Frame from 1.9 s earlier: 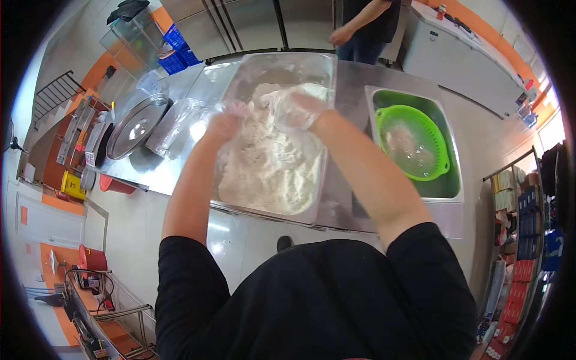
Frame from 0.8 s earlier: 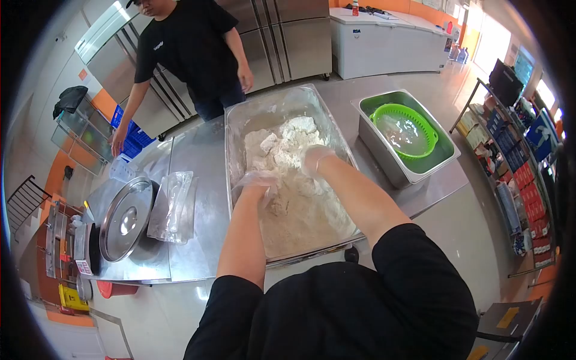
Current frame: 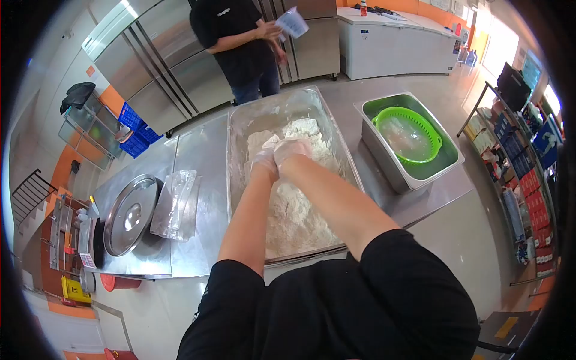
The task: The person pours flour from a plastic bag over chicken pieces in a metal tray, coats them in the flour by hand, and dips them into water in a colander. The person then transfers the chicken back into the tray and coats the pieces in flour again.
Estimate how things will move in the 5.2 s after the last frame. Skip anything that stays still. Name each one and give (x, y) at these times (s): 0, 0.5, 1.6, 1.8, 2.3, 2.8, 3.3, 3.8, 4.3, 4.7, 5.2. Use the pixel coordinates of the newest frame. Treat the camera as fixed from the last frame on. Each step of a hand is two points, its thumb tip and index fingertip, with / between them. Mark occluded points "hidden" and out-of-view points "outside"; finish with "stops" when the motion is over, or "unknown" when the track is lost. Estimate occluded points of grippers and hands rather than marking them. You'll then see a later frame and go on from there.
handful of floured chicken pieces: (277, 153) (277, 156) (418, 145) hidden hidden hidden hidden hidden hidden hidden hidden
handful of floured chicken pieces: hidden hidden hidden hidden hidden hidden hidden hidden hidden (271, 153) (294, 124)
left hand: (279, 164)/(273, 158) (279, 165)/(275, 151) (407, 123)/(405, 119) (363, 115)/(357, 111) (283, 210)/(275, 201) (272, 186)/(273, 178) (268, 175)/(265, 170) (269, 174)/(264, 169) (263, 161)/(261, 157) (266, 161)/(263, 157) (288, 130)/(287, 124)
right hand: (288, 166)/(290, 160) (279, 155)/(284, 152) (437, 124)/(432, 119) (428, 118)/(423, 115) (296, 176)/(294, 172) (304, 183)/(302, 177) (298, 162)/(293, 151) (310, 182)/(310, 176) (285, 151)/(287, 152) (280, 161)/(282, 159) (305, 129)/(306, 130)

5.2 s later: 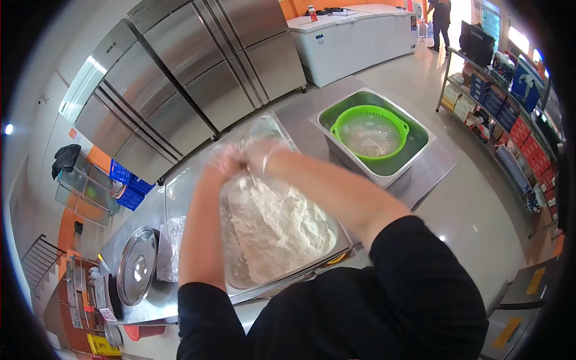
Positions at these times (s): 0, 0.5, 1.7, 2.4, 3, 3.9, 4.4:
green plastic colander: (370, 133) (370, 133) (370, 133) (370, 132) (372, 125) (371, 117) (377, 118)
batch of wet raw chicken pieces: hidden hidden (367, 134) (367, 134) (374, 135) (367, 123) (376, 124)
handful of floured chicken pieces: (245, 160) (364, 118) hidden hidden hidden hidden hidden
left hand: (244, 165)/(242, 160) (363, 117)/(361, 116) (266, 172)/(263, 162) (270, 215)/(264, 207) (269, 225)/(257, 224) (271, 204)/(266, 207) (340, 110)/(338, 118)
right hand: (250, 165)/(253, 164) (372, 111)/(366, 108) (424, 149)/(422, 143) (402, 131)/(409, 127) (390, 110)/(391, 109) (397, 102)/(396, 104) (412, 113)/(413, 109)

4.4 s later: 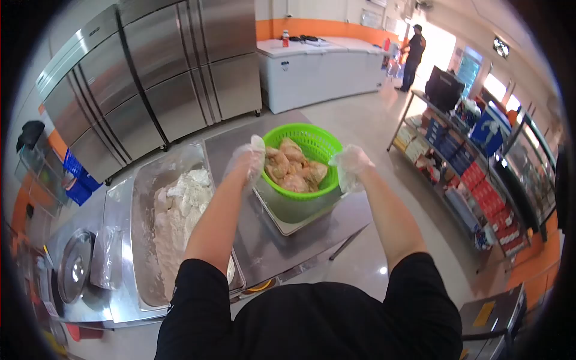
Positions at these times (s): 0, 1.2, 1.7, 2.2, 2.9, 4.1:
green plastic colander: (301, 161) (296, 158) (304, 159) (218, 148) (176, 206) (298, 176)
batch of wet raw chicken pieces: (294, 167) (291, 166) (302, 166) (234, 142) (218, 235) (216, 272)
left hand: (258, 151)/(257, 158) (257, 154)/(253, 159) (260, 155)/(257, 158) (173, 181)/(166, 180) (148, 246)/(147, 238) (158, 236)/(156, 235)
right hand: (337, 159)/(340, 155) (334, 148)/(335, 154) (337, 151)/(337, 154) (249, 139)/(249, 135) (193, 226)/(193, 224) (305, 148)/(307, 145)

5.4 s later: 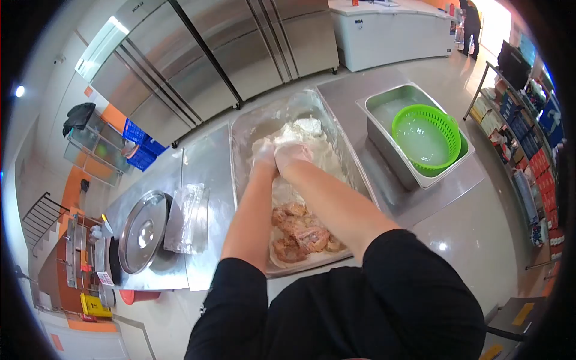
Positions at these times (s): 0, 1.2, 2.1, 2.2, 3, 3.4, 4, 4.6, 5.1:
handful of floured chicken pieces: (278, 149) (415, 111) (429, 140) hidden hidden hidden hidden hidden hidden
handful of floured chicken pieces: hidden hidden hidden hidden hidden hidden (269, 162) (331, 107) (433, 146)
left hand: (274, 160)/(271, 151) (415, 115)/(413, 110) (302, 149)/(303, 145) (265, 174)/(267, 170) (273, 156)/(270, 144) (265, 146)/(263, 143) (268, 168)/(267, 163) (309, 98)/(307, 111) (420, 132)/(414, 133)
right hand: (289, 149)/(295, 149) (426, 112)/(422, 106) (448, 113)/(449, 113) (449, 122)/(451, 121) (289, 141)/(283, 130) (310, 136)/(313, 133) (288, 167)/(286, 160) (347, 110)/(339, 110) (441, 134)/(437, 132)

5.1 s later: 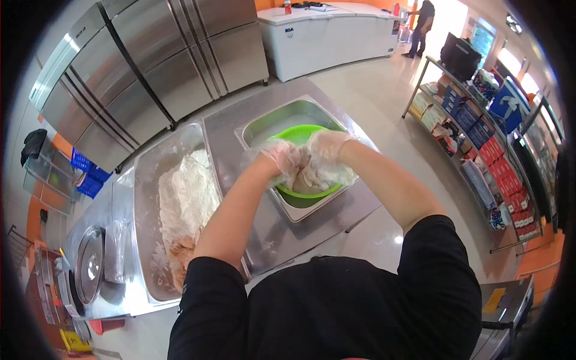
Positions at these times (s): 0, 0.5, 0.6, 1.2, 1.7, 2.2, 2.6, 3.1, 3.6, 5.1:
handful of floured chicken pieces: (306, 171) (294, 174) hidden hidden hidden hidden hidden hidden hidden hidden
handful of floured chicken pieces: hidden hidden hidden hidden hidden hidden hidden hidden (170, 198) (294, 156)
left hand: (295, 155)/(290, 157) (159, 196)/(160, 188) (143, 221)/(142, 214) (164, 252)/(169, 243) (163, 246)/(167, 245) (161, 204)/(162, 197) (166, 194)/(165, 188) (163, 199)/(164, 196) (164, 209)/(162, 207) (282, 142)/(282, 146)
right hand: (321, 154)/(318, 151) (237, 141)/(233, 140) (206, 156)/(202, 154) (193, 172)/(198, 161) (186, 184)/(192, 183) (170, 205)/(176, 197) (184, 196)/(186, 191) (183, 188)/(186, 185) (171, 204)/(173, 200) (302, 135)/(295, 126)

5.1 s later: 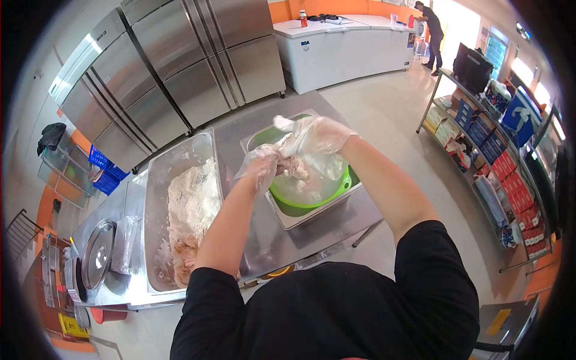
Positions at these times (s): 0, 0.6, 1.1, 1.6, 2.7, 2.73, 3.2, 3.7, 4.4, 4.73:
left hand: (279, 153)/(280, 157) (285, 158)/(295, 156) (282, 156)/(280, 153) (199, 178)/(201, 176) (187, 211)/(191, 205) (185, 211)/(188, 206) (170, 211)/(173, 210) (167, 191)/(178, 196) (139, 193)/(154, 185) (128, 197)/(142, 180)
right hand: (295, 147)/(291, 139) (294, 144)/(290, 141) (310, 129)/(311, 133) (327, 163)/(329, 160) (187, 213)/(191, 207) (185, 212)/(190, 206) (185, 195)/(186, 191) (180, 191)/(184, 185) (168, 198)/(172, 197) (276, 168)/(291, 160)

